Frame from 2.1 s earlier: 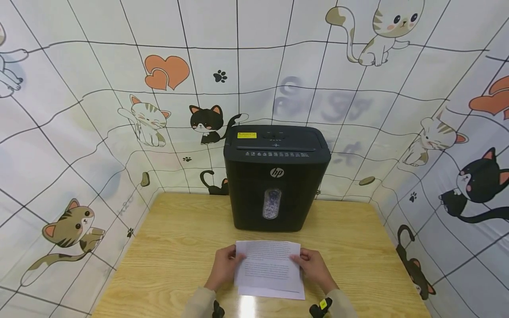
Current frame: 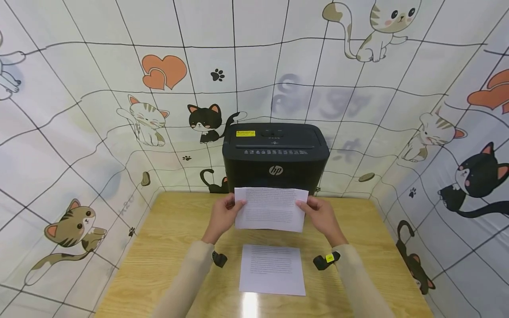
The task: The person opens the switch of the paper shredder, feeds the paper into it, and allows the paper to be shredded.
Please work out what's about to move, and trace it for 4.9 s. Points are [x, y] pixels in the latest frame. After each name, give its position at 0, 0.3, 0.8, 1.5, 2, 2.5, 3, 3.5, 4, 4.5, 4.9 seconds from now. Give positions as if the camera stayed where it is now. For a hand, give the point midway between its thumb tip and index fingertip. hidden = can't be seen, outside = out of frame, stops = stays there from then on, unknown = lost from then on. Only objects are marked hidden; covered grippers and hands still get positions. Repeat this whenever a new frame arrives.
white printed paper sheet: [270, 208] [271, 201] [273, 187] [275, 166] [278, 149] [280, 130] [276, 123] [276, 125] [276, 130] [276, 133] [276, 134]
left hand: [248, 202] [247, 193] [248, 178] [248, 156] [249, 138] [252, 122] [250, 114] [251, 116] [252, 121] [252, 125] [252, 126]
right hand: [300, 204] [302, 196] [306, 182] [310, 160] [315, 143] [318, 124] [312, 116] [310, 117] [309, 121] [308, 127] [308, 128]

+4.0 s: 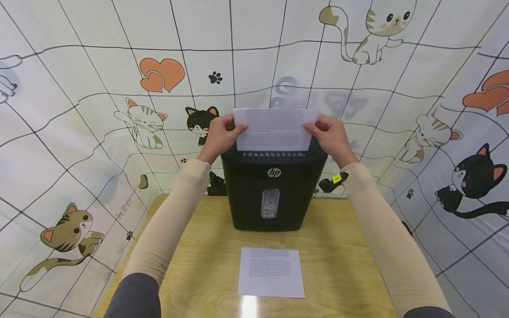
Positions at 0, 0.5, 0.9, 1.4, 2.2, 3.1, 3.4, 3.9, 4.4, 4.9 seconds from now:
white printed paper sheet: [274, 132] [274, 135] [274, 136] [274, 136] [274, 141] [273, 148] hidden hidden hidden hidden
left hand: [250, 123] [250, 127] [250, 128] [251, 129] [250, 135] [249, 139] [242, 144] [231, 159] [228, 184] [229, 211]
right hand: [307, 123] [306, 129] [306, 130] [306, 130] [304, 135] [305, 143] [311, 147] [324, 160] [326, 184] [319, 207]

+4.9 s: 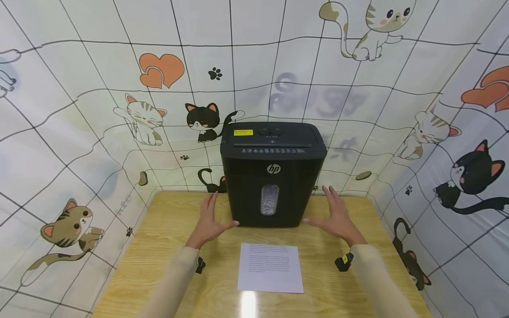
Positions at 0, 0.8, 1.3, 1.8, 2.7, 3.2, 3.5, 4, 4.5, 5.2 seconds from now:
left hand: [229, 207] [242, 236] [256, 254] [258, 262] [258, 263] [258, 264] [259, 264] [259, 264] [258, 261] [248, 253]
right hand: [318, 203] [302, 234] [289, 251] [285, 258] [285, 260] [285, 261] [285, 260] [288, 251] [292, 253] [294, 250]

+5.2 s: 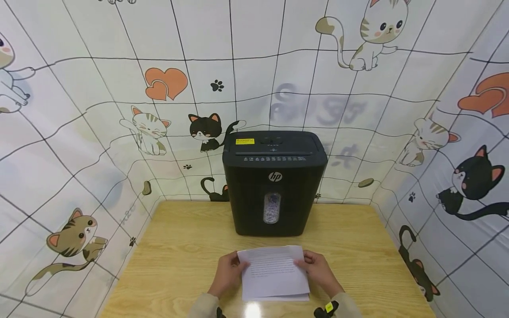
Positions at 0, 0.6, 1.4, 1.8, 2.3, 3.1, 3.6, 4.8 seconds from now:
white printed paper sheet: [274, 271] [272, 261] [273, 243] [272, 233] [273, 220] [277, 200] [275, 185] [271, 147]
left hand: [251, 261] [249, 252] [250, 235] [249, 224] [248, 213] [250, 190] [248, 177] [242, 140]
right hand: [298, 259] [299, 253] [301, 235] [301, 224] [303, 212] [309, 192] [310, 179] [308, 140]

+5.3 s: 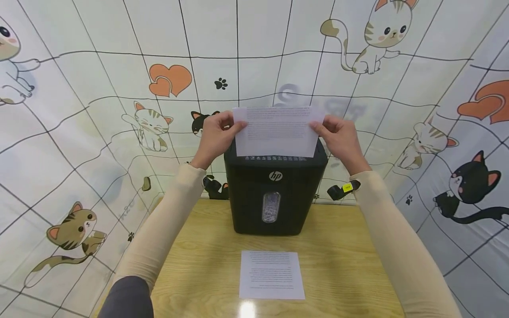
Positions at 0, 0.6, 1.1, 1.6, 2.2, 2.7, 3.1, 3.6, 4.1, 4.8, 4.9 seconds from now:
white printed paper sheet: [277, 132] [278, 129] [277, 132] [276, 135] [275, 139] [276, 139] [276, 140] [275, 142] [275, 147] stops
left hand: [248, 123] [251, 120] [251, 123] [251, 127] [251, 132] [251, 133] [250, 134] [250, 137] stops
right hand: [314, 125] [312, 122] [311, 125] [309, 131] [307, 135] [308, 136] [307, 136] [306, 140] [307, 145] stops

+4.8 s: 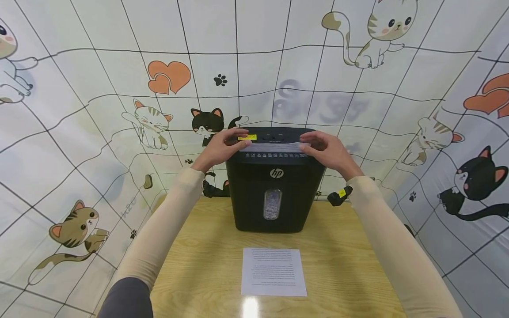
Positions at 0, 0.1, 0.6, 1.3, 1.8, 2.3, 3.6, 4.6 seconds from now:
left hand: [251, 138] [251, 137] [246, 141] [233, 160] [228, 184] [230, 210] [257, 262] [258, 267]
right hand: [304, 143] [304, 144] [308, 149] [325, 166] [326, 187] [319, 208] [291, 259] [290, 263]

